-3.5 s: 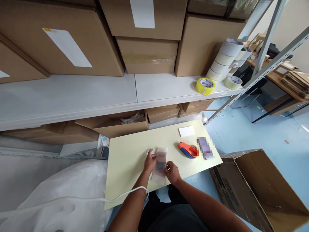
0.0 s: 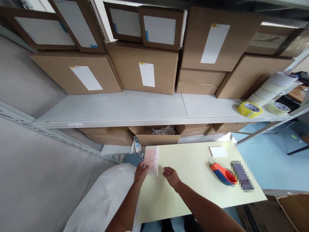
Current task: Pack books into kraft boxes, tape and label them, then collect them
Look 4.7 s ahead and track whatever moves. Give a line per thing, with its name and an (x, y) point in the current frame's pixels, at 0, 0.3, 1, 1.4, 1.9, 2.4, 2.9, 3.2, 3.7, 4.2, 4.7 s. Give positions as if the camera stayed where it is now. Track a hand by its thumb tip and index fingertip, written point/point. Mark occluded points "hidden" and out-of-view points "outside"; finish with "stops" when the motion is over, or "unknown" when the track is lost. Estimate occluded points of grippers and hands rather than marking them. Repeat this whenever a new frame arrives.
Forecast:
left hand: (147, 165)/(145, 161) (146, 167)/(143, 164) (174, 206)/(171, 196) (182, 212)/(174, 197) unknown
right hand: (162, 174)/(163, 169) (190, 191)/(189, 188) (220, 195)/(217, 193) (215, 193)/(209, 187) (209, 201)/(206, 197) unknown

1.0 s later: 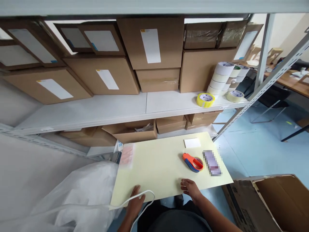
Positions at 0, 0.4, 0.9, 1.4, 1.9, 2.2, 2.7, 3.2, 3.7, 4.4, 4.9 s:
small kraft box with white labels: hidden hidden hidden hidden hidden hidden hidden hidden outside (160, 199) (137, 200)
left hand: (143, 195)/(142, 187) (147, 200)/(145, 188) unknown
right hand: (181, 182)/(181, 181) (178, 181)/(177, 176) (172, 189)/(171, 185) unknown

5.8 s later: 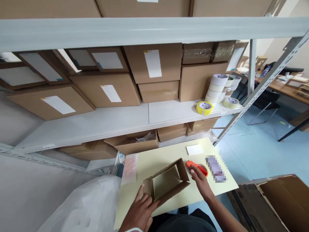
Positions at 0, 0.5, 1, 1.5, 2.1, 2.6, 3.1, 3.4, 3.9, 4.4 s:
small kraft box with white labels: (167, 182) (170, 182) (168, 183) (168, 183) (165, 181) (165, 181) (164, 182) (166, 182) (165, 185) (163, 190)
orange and blue tape dispenser: (197, 168) (197, 168) (197, 168) (197, 168) (197, 168) (197, 168) (195, 166) (185, 166) (170, 179) (169, 181)
left hand: (150, 217)/(160, 204) (162, 203)/(165, 198) (166, 201)/(166, 191) (161, 190)/(157, 182) (156, 189)/(154, 179) (152, 180)/(144, 175) (152, 181)/(143, 175) (153, 182)/(145, 176) (147, 186)/(141, 178) (150, 184)/(154, 186)
right hand: (191, 170)/(189, 166) (186, 174)/(183, 167) (181, 179)/(179, 170) (184, 171)/(182, 180) (182, 181)/(178, 171) (185, 177)/(181, 169) (198, 173)/(196, 170) (190, 169)/(190, 171) (169, 179)/(177, 178) (167, 181)/(175, 180)

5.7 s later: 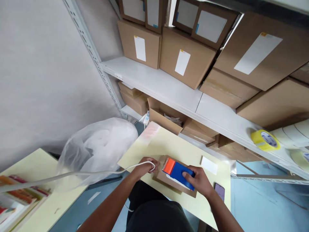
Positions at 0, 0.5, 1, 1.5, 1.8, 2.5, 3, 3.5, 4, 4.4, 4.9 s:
small kraft box with white labels: (175, 176) (175, 176) (175, 176) (175, 176) (172, 175) (173, 173) (181, 168) (183, 167) (184, 169) (186, 170) (186, 175)
orange and blue tape dispenser: (179, 173) (179, 175) (179, 174) (177, 174) (178, 172) (179, 171) (180, 166) (185, 166) (187, 165) (199, 174) (198, 179)
left hand: (159, 165)/(157, 167) (161, 163)/(159, 167) (162, 161)/(159, 167) (161, 163)/(161, 166) (162, 162)/(162, 165) (166, 185)/(166, 157) (168, 178)/(173, 149) (165, 173)/(175, 150) (165, 173)/(175, 150) (164, 173)/(175, 151) (160, 174)/(173, 154)
right hand: (183, 172)/(185, 178) (184, 175)/(184, 178) (183, 174)/(184, 177) (181, 174)/(182, 178) (182, 173)/(183, 176) (183, 171)/(185, 174) (183, 166)/(184, 169) (187, 166)/(189, 170) (188, 165)/(193, 170) (203, 174)/(203, 177) (199, 180)/(201, 181)

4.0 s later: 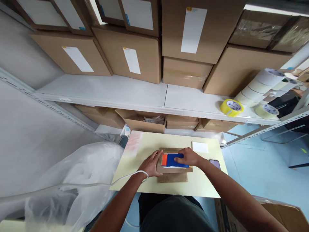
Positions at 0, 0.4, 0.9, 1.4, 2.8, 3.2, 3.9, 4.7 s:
small kraft box with white labels: (173, 165) (174, 165) (174, 170) (165, 169) (168, 169) (169, 169) (170, 166) (163, 170)
orange and blue tape dispenser: (175, 160) (188, 163) (188, 168) (195, 169) (190, 172) (197, 164) (195, 167) (195, 167)
left hand: (160, 176)/(162, 150) (159, 176)/(163, 151) (155, 179)/(162, 154) (144, 177)/(151, 155) (159, 175)/(170, 162) (161, 174)/(170, 160) (160, 173)/(168, 160) (161, 169)/(163, 155)
right hand: (175, 160)/(181, 162) (191, 162)/(192, 164) (189, 169)/(192, 168) (197, 169)/(200, 170) (190, 171)/(193, 170) (197, 168)/(197, 168) (168, 174)/(177, 157) (173, 166)/(178, 157)

